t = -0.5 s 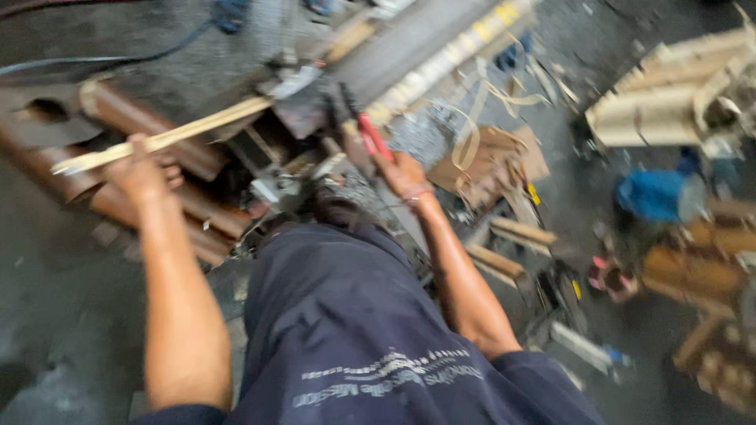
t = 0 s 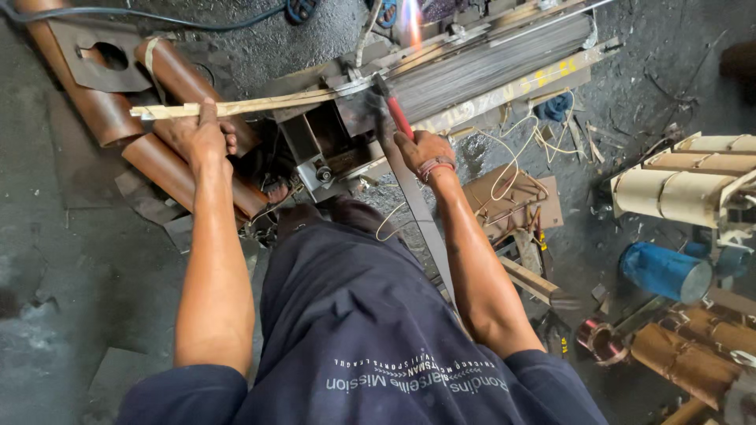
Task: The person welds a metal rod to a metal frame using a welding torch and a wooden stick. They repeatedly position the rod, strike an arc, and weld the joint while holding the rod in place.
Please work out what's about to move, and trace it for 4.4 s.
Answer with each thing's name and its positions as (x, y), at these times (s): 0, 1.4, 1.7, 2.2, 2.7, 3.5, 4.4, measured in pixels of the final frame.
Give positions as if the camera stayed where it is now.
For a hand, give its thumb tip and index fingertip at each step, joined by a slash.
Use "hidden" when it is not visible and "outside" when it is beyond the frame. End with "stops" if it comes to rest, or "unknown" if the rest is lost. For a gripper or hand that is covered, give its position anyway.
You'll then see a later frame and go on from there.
long paper-wrapped metal strips: (250, 105) (235, 111) (229, 114) (224, 118) (220, 119) (233, 117) (238, 114)
red-handled pliers: (396, 112) (436, 108) (438, 107) (431, 111) (448, 104) (459, 99) (463, 99)
left hand: (207, 92)/(217, 106) (186, 104)/(197, 120) (181, 108)/(192, 123) (176, 109)/(187, 123) (174, 110)/(183, 122) (190, 111)/(200, 124) (196, 107)/(206, 120)
right hand: (397, 134)/(410, 144) (441, 117)/(435, 128) (447, 116)/(441, 126) (443, 119)/(434, 132) (449, 124)/(453, 139) (458, 109)/(459, 134) (484, 90)/(464, 121)

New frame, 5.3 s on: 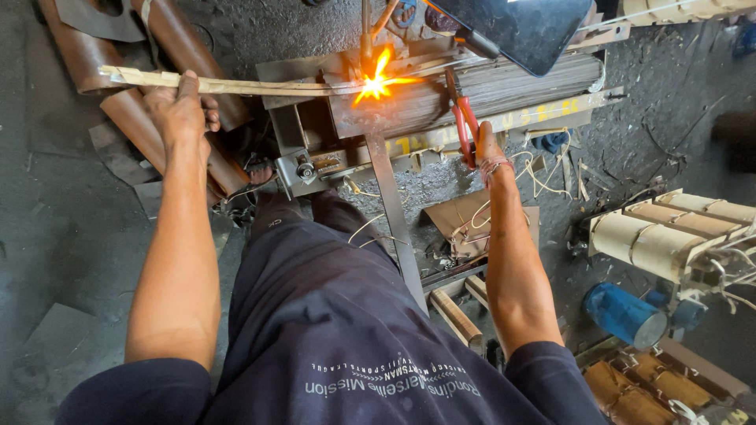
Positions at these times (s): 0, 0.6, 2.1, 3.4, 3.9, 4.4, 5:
red-handled pliers: (462, 113) (462, 114) (466, 111) (464, 110) (466, 111) (467, 116) (473, 149)
left hand: (189, 70)/(198, 85) (190, 71)/(200, 86) (201, 67)/(211, 85) (197, 65)/(207, 83) (197, 65)/(208, 84) (199, 64)/(210, 81) (204, 69)/(216, 87)
right hand: (485, 112)/(460, 139) (484, 111)/(457, 135) (489, 109)/(464, 129) (491, 109)/(474, 128) (493, 106)/(474, 125) (493, 108)/(477, 123) (478, 105)/(469, 120)

